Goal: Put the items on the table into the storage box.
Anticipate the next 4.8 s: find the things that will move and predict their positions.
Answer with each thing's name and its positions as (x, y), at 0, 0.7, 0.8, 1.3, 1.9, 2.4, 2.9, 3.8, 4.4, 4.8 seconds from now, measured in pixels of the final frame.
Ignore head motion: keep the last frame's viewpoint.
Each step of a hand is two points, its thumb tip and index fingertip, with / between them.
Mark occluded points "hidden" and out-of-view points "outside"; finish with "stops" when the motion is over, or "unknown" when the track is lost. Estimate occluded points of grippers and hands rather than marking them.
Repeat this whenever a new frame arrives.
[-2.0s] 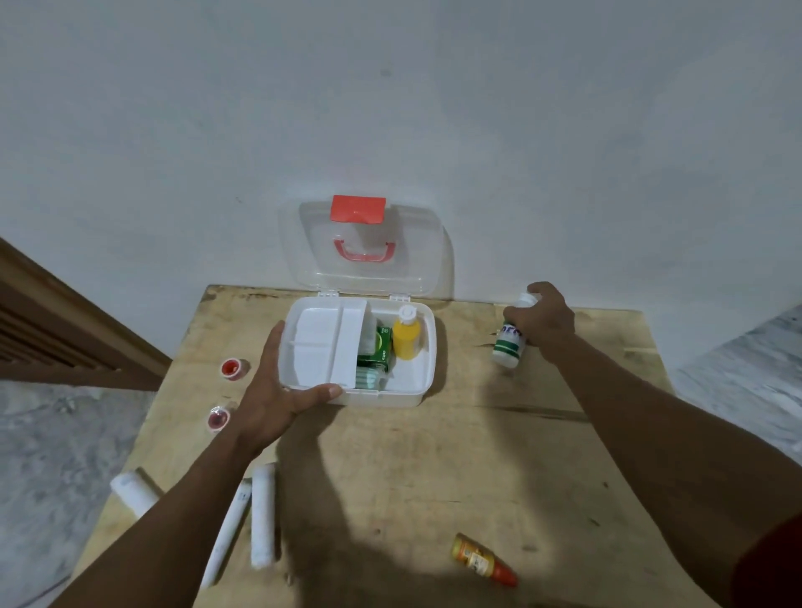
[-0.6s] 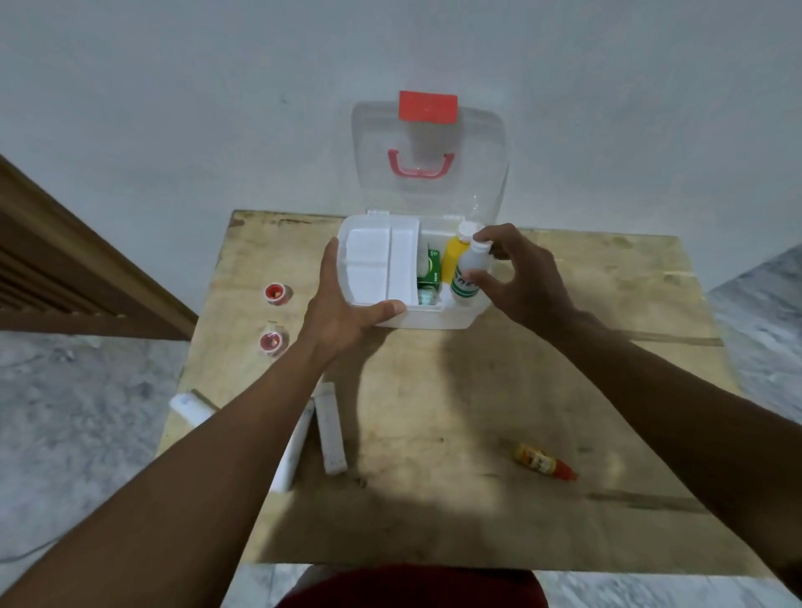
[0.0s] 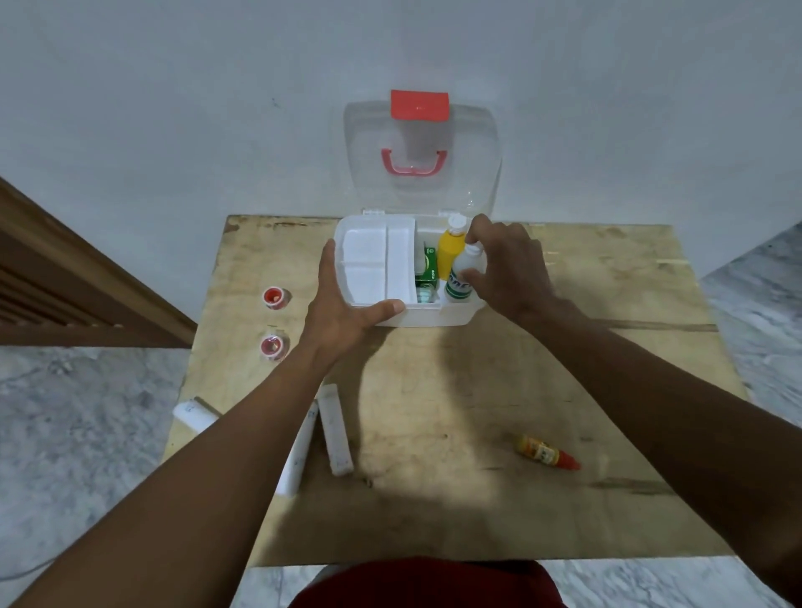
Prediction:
small yellow bottle with red cap: (548, 454) (548, 454) (548, 454) (548, 454) (548, 454) (536, 455) (524, 340) (449, 276) (442, 276) (439, 277)
right hand: (464, 273)/(473, 241) (475, 274)/(479, 247) (476, 275)/(479, 247) (488, 286)/(499, 249) (526, 439)/(537, 409) (541, 456)/(547, 446) (513, 350)/(523, 331) (439, 282)/(453, 235) (439, 280)/(451, 254) (441, 275)/(446, 273)

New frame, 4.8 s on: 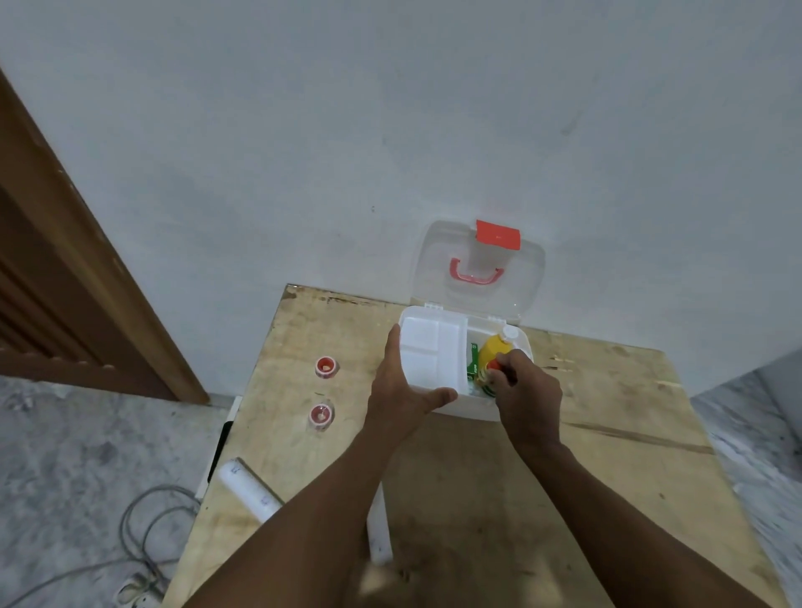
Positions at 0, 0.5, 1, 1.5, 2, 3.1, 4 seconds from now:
left hand: (457, 388)/(412, 328) (458, 388)/(419, 331) (458, 387)/(419, 329) (460, 389)/(417, 329) (457, 392)/(416, 328) (457, 395)/(418, 328) (460, 390)/(440, 333)
right hand: (490, 370)/(495, 369) (491, 367)/(496, 367) (492, 366)/(495, 368) (488, 375)/(490, 374) (492, 374)/(491, 372) (511, 384)/(519, 383) (517, 422)/(516, 335)

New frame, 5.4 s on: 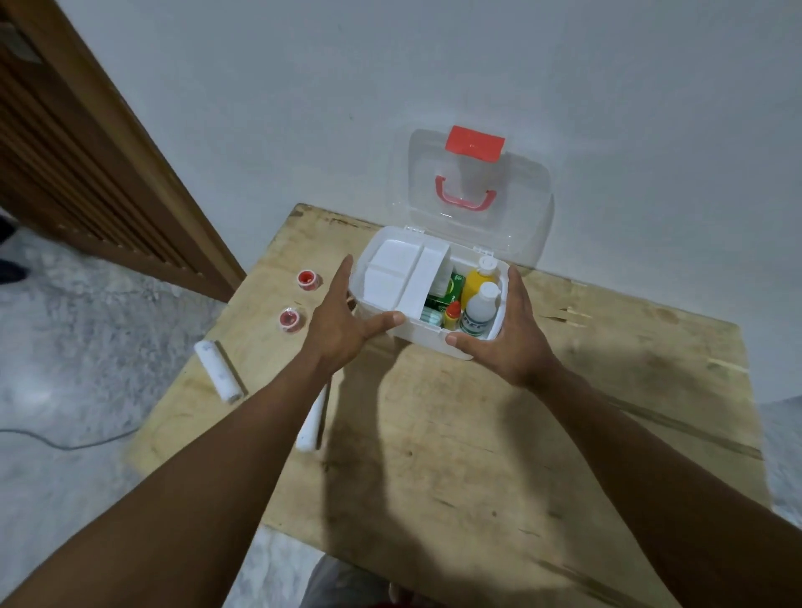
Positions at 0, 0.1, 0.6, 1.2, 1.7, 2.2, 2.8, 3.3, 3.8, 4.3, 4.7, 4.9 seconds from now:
pair of white bandage rolls: (312, 420) (312, 420) (310, 403) (320, 383) (349, 361) (401, 292) (451, 270) (459, 289) (469, 295) (468, 304) (467, 310) (466, 318)
left hand: (408, 312)/(355, 259) (392, 320)/(337, 275) (317, 386)/(284, 372) (326, 387)/(300, 367) (368, 360)/(348, 310) (412, 288)/(408, 259) (462, 277)/(458, 257) (461, 289)/(469, 267) (463, 301)/(491, 287) (457, 312)/(484, 300) (477, 304)/(488, 300) (473, 314)/(485, 311)

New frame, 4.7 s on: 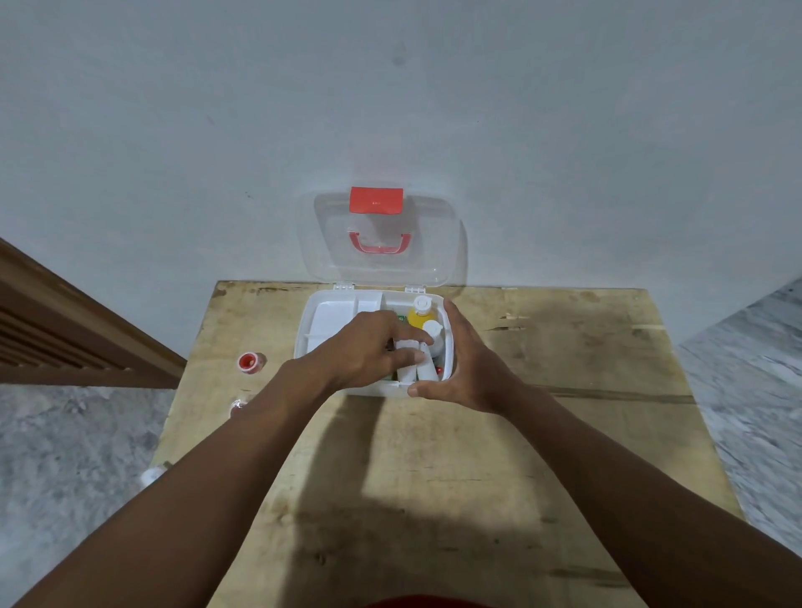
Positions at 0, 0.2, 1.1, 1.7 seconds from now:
left hand: (424, 351)/(433, 342) (423, 360)/(433, 352) (417, 372)/(417, 365) (401, 352)/(418, 340)

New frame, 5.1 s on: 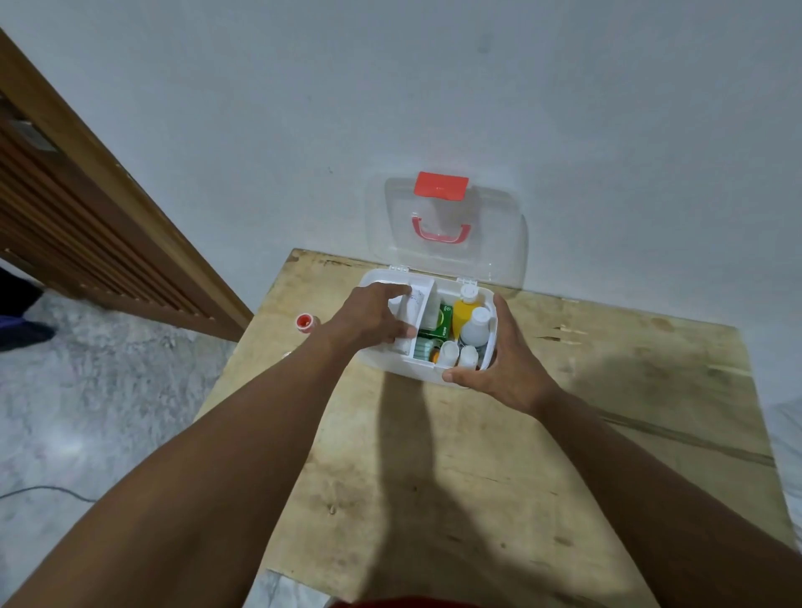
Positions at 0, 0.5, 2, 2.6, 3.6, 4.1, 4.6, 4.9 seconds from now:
red and white tape roll: (305, 322) (305, 322) (312, 317) (356, 261) (384, 286) stops
left hand: (417, 333)/(408, 287) (346, 333)/(337, 321) (326, 322)/(311, 302) (369, 272)/(353, 248) (394, 294)/(380, 257) (373, 326)/(366, 274) (393, 341)/(352, 262) (394, 338)/(355, 262)

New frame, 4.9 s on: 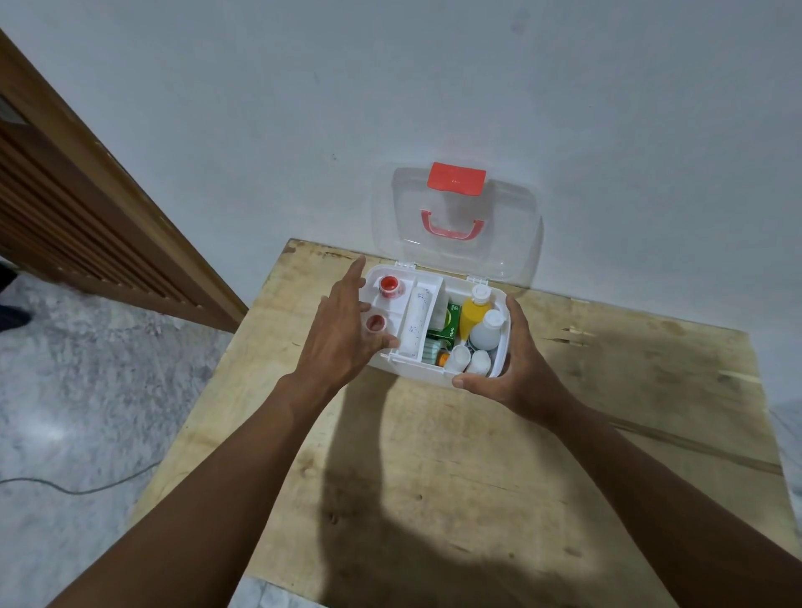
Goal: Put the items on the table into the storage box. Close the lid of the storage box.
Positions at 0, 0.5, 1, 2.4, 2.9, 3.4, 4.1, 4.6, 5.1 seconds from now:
clear box lid with red handle and latch: (461, 224) (461, 224) (461, 224) (414, 263) (421, 313) (422, 318) stops
left hand: (401, 341)/(361, 258) (403, 337)/(359, 269) (409, 362)/(386, 292) (405, 359)/(372, 293) (405, 360)/(360, 299) (392, 384)/(361, 296) (395, 379)/(373, 292) (404, 367)/(360, 284) (404, 361)/(362, 294)
right hand: (450, 380)/(490, 296) (453, 382)/(484, 297) (451, 390)/(482, 301) (432, 287)/(433, 297) (423, 373)/(429, 363) (428, 382)/(429, 370) (429, 391)/(456, 345) (422, 375)/(493, 336) (425, 368)/(493, 337)

